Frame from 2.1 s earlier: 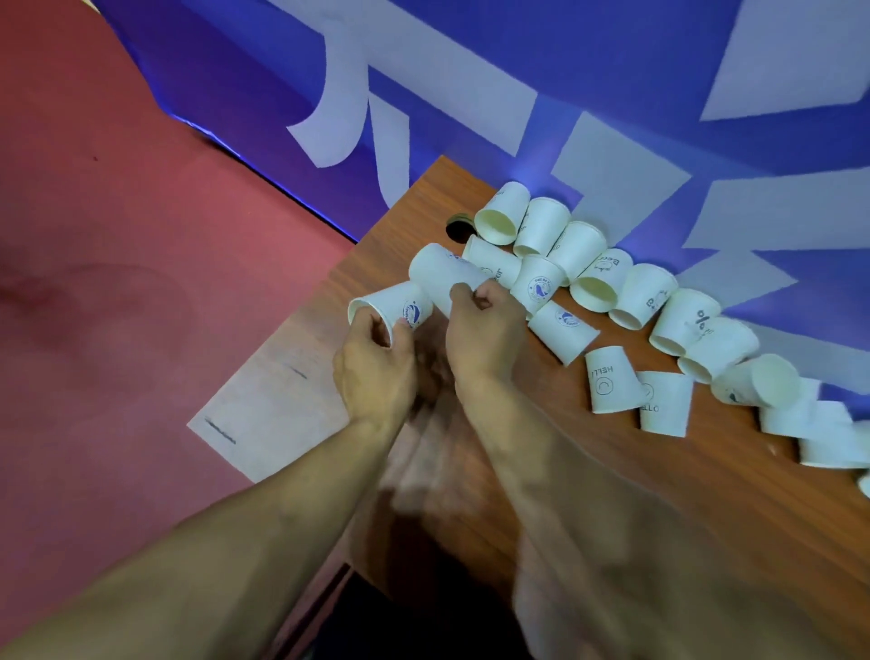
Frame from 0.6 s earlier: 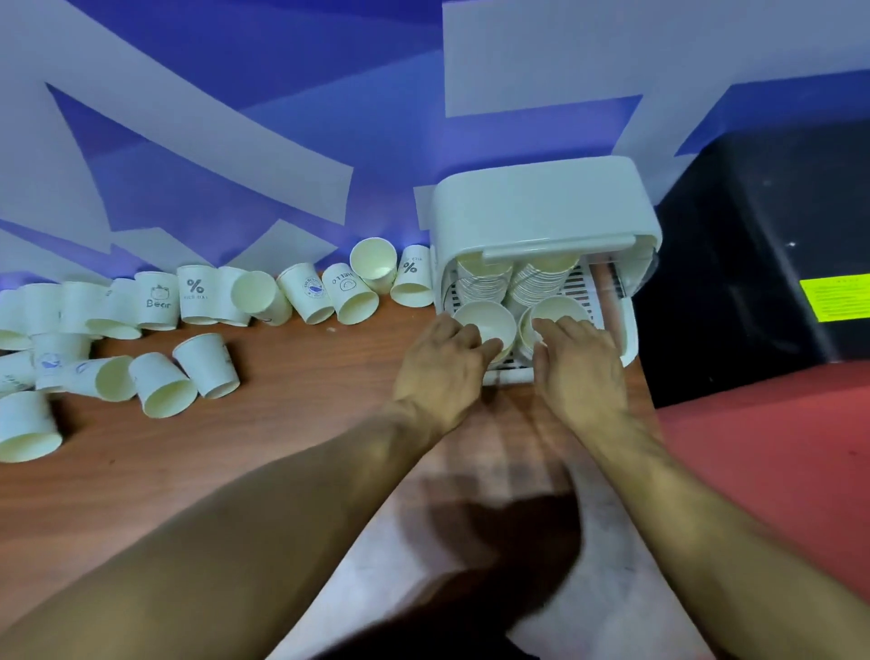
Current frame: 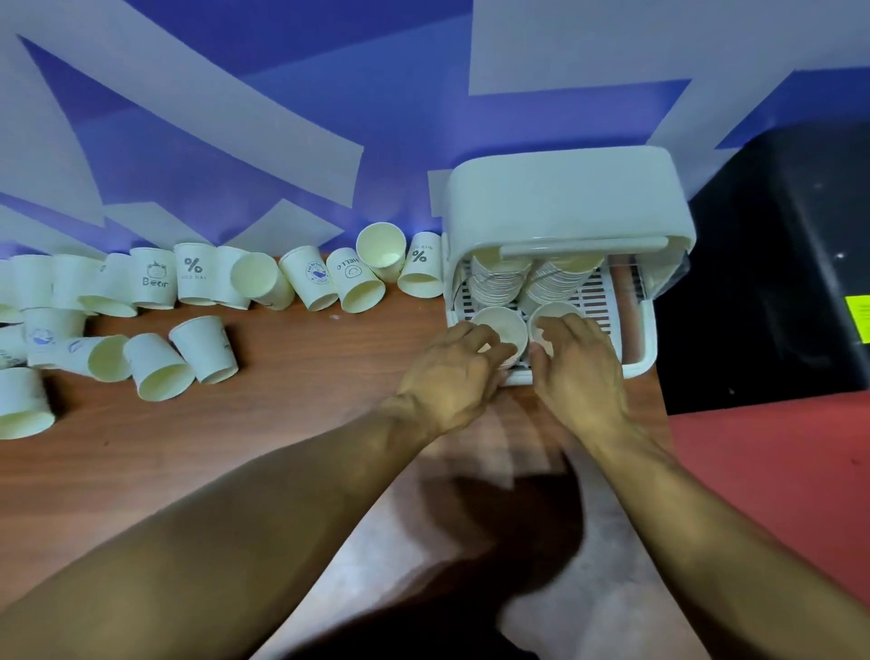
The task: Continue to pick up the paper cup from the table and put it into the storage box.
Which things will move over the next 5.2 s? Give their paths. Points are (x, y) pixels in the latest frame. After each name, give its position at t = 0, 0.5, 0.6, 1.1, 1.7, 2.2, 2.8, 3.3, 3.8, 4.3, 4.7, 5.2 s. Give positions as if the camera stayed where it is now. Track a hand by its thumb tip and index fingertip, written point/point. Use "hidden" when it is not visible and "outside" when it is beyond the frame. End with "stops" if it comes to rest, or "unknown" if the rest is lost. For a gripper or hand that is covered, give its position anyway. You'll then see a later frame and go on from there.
white paper cup with hello smiley: (158, 366) (158, 366) (158, 366) (152, 354) (198, 383) (349, 338) (513, 298) (495, 331) (503, 334) stops
white paper cup with hello smiley: (204, 348) (204, 348) (204, 348) (194, 349) (227, 374) (412, 343) (600, 296) (559, 324) (544, 339) (544, 339) hidden hidden
left hand: (505, 368)/(509, 347) (260, 403)/(260, 379) (199, 404)/(198, 382) (133, 379)/(142, 353) (133, 371)/(142, 348) (291, 373)/(316, 337) (520, 335)/(505, 340) (492, 369)/(498, 363) (480, 364)/(478, 336) (208, 429)/(207, 396) (5, 458)/(18, 451) outside/(11, 413)
right hand: (540, 346)/(541, 330) (343, 384)/(350, 351) (286, 397)/(288, 359) (160, 353)/(162, 311) (194, 368)/(202, 345) (390, 372)/(394, 348) (594, 330)/(586, 332) (537, 346)/(544, 353) (523, 335)/(525, 315) (250, 393)/(244, 357) (85, 430)/(97, 398) (47, 361)/(77, 360)

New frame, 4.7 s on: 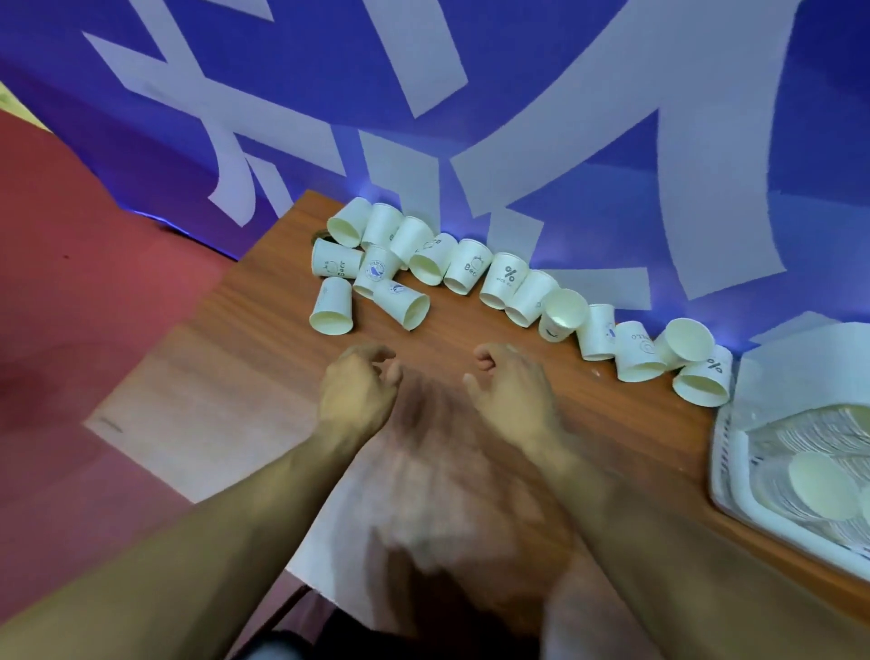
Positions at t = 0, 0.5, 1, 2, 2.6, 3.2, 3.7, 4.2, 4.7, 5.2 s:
white paper cup with line drawing: (333, 306) (332, 304) (354, 313) outside (799, 471) (822, 481) stops
white paper cup with blue logo: (402, 303) (397, 299) (430, 298) outside outside outside outside stops
white paper cup with Beer print: (336, 259) (336, 259) (336, 259) (336, 259) (336, 259) (336, 259) (336, 259) (336, 259) (335, 291) (389, 282)
white paper cup with blue logo: (377, 269) (377, 269) (377, 269) (377, 269) (377, 269) (377, 269) (377, 269) (377, 269) (374, 288) (449, 288)
left hand: (396, 360)/(396, 358) (340, 296)/(342, 316) (346, 314)/(343, 324) outside (812, 517)/(821, 522) (869, 505)/(865, 484) (548, 385)/(545, 361) (311, 288)/(308, 282) (317, 288)/(307, 280) (384, 289)/(377, 290)
right hand: (465, 373)/(472, 352) (392, 295)/(406, 304) (426, 297)/(432, 298) outside (859, 518)/(856, 529) outside (601, 400)/(607, 383) (374, 282)/(384, 266) (363, 295)/(375, 255) (431, 293)/(437, 280)

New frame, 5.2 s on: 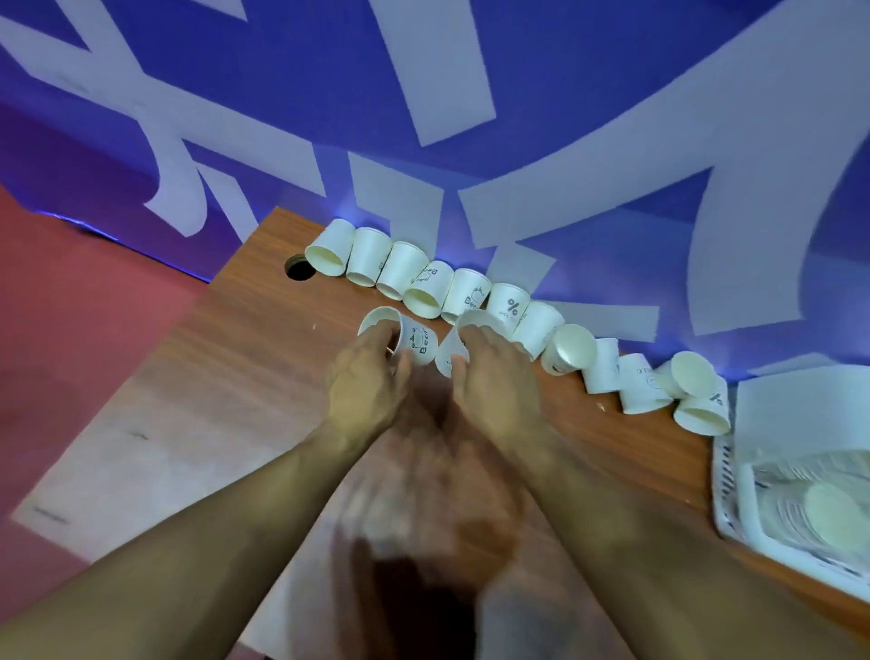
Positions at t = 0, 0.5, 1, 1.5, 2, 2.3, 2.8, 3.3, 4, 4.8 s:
white paper cup with Beer print: (401, 335) (803, 450) outside (817, 502) (837, 521) stops
white paper cup with blue logo: (469, 340) outside outside outside outside stops
white paper cup: (330, 246) (330, 246) (330, 246) (330, 246) (330, 246) (330, 246) (330, 246) (330, 246) (324, 244) (407, 133)
white paper cup: (368, 256) (368, 256) (368, 256) (368, 256) (368, 256) (368, 256) (368, 256) (368, 256) (357, 257) (506, 155)
left hand: (403, 351)/(394, 353) (869, 514)/(853, 506) outside (847, 545)/(830, 542) (869, 550)/(844, 515) (716, 497)/(697, 452) (392, 361)/(384, 343) (331, 264)/(333, 257) (334, 257)/(331, 257) (427, 175)/(429, 139)
right hand: (456, 354)/(460, 336) outside outside outside/(869, 564) outside (769, 513)/(766, 480) (460, 370)/(468, 343) (361, 270)/(373, 249) (346, 275)/(365, 236) (497, 215)/(488, 207)

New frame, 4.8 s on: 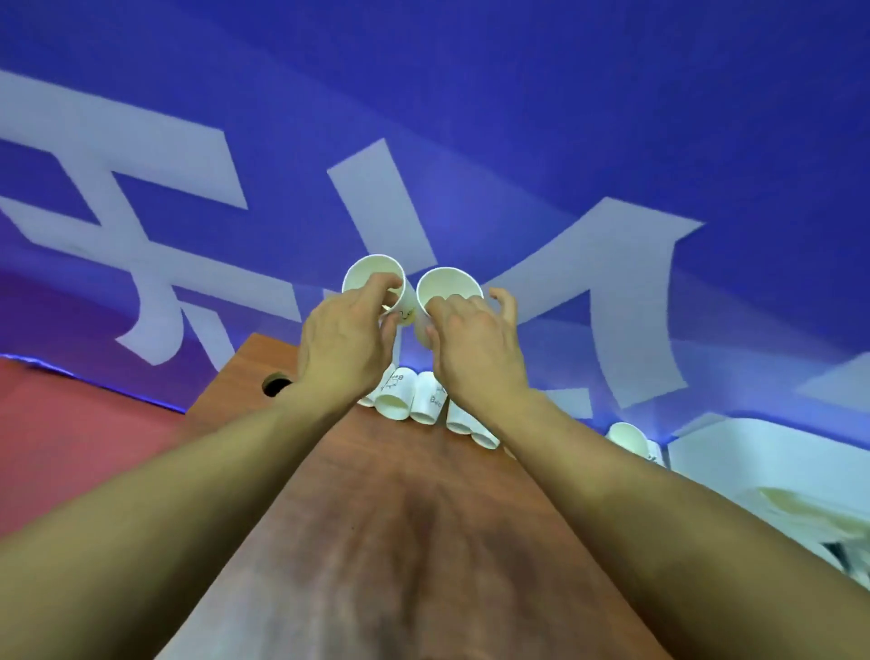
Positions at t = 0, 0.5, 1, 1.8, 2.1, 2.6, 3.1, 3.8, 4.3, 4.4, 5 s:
white paper cup: (375, 283) (730, 346) outside (842, 541) (790, 549) (760, 545) (766, 550) stops
white paper cup: (447, 293) outside outside outside (823, 564) (807, 561) (823, 570) stops
left hand: (393, 313)/(393, 290) (783, 393)/(795, 364) outside outside (812, 579)/(815, 584) (785, 573)/(777, 577) (782, 579)/(765, 557) (453, 552)/(440, 528) (322, 495)/(321, 491) (325, 464)/(325, 463) (362, 369)/(362, 364)
right hand: (446, 335)/(439, 330) outside outside outside (839, 620)/(828, 607) (802, 593)/(799, 594) (817, 612)/(800, 592) (552, 572)/(537, 531) (401, 520)/(401, 495) (397, 497)/(398, 472) (382, 427)/(389, 399)

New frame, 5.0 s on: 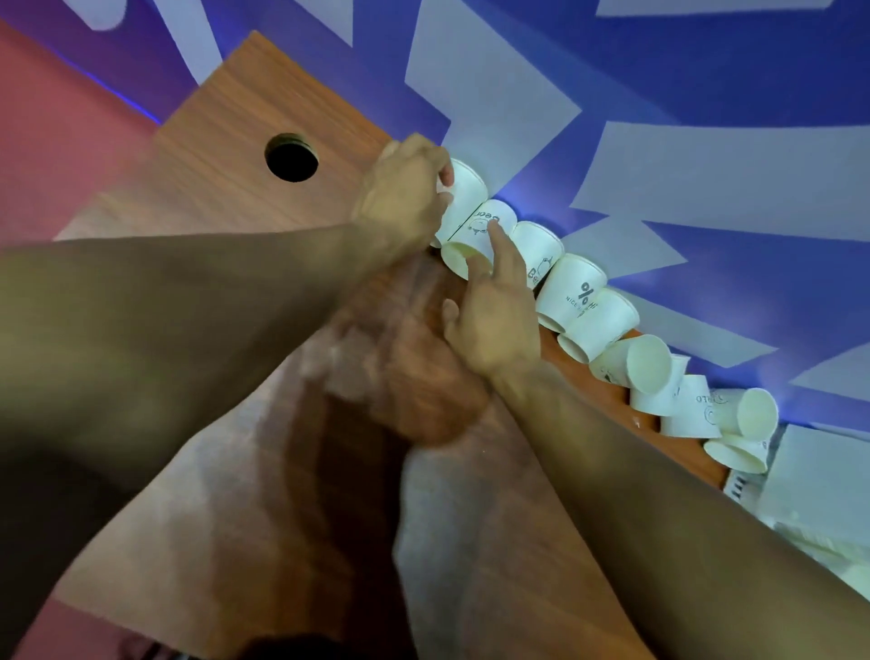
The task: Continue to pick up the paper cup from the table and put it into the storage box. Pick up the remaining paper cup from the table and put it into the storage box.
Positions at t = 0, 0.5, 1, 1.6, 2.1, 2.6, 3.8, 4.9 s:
white paper cup: (459, 195) (448, 221) (435, 247) (489, 388) outside outside (844, 580) (852, 599)
white paper cup with Beer print: (477, 240) (483, 264) (501, 293) (568, 464) outside outside (857, 594) outside
left hand: (445, 193)/(444, 182) (451, 241)/(454, 190) (426, 263)/(421, 260) (504, 448)/(502, 428) outside outside (826, 623)/(823, 608) outside/(866, 648)
right hand: (451, 301)/(471, 258) (495, 307)/(508, 264) (491, 316)/(502, 311) (568, 504)/(582, 499) outside outside (833, 618)/(842, 620) outside

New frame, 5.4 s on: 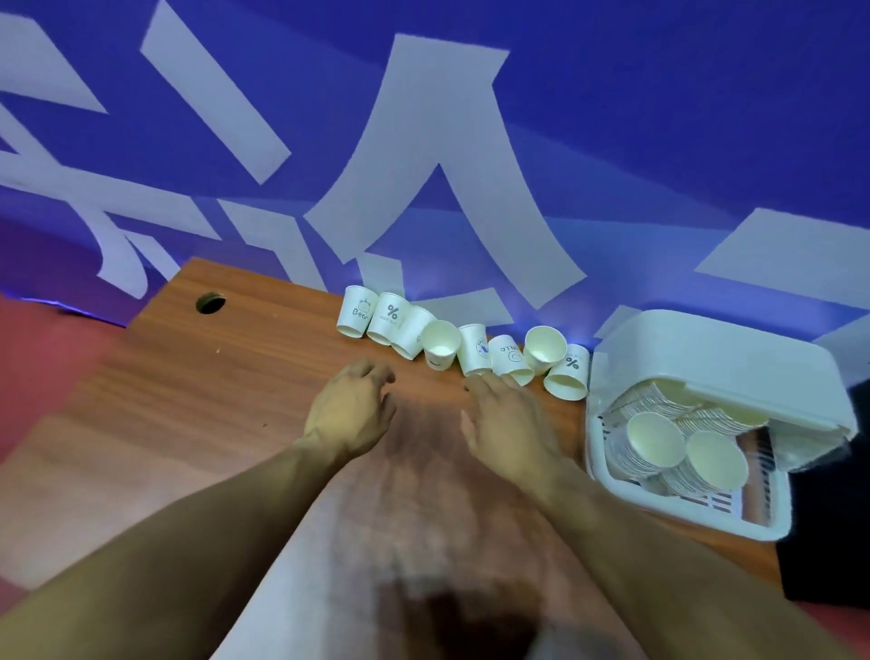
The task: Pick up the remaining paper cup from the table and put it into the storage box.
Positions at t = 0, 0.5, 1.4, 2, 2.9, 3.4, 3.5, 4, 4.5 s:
white paper cup with Beer print: (356, 310) (356, 310) (357, 317) (330, 300) (512, 343) (710, 393) (728, 398) (688, 415) (668, 433)
white paper cup with percent sign: (387, 318) (387, 318) (376, 320) (374, 305) (579, 353) (799, 415) (823, 419) (756, 435) (713, 452)
left hand: (390, 392)/(392, 376) (334, 348)/(337, 345) (357, 326)/(356, 293) (327, 326)/(334, 318) (517, 378)/(507, 377) (728, 437)/(706, 437) (747, 440)/(727, 438) (705, 447)/(696, 444) (676, 480)/(670, 475)
right hand: (464, 413)/(467, 394) (384, 366)/(393, 353) (367, 327)/(382, 296) (363, 330)/(359, 316) (567, 407)/(571, 400) (783, 479)/(794, 470) (806, 481)/(817, 466) (755, 471)/(756, 468) (700, 490)/(713, 494)

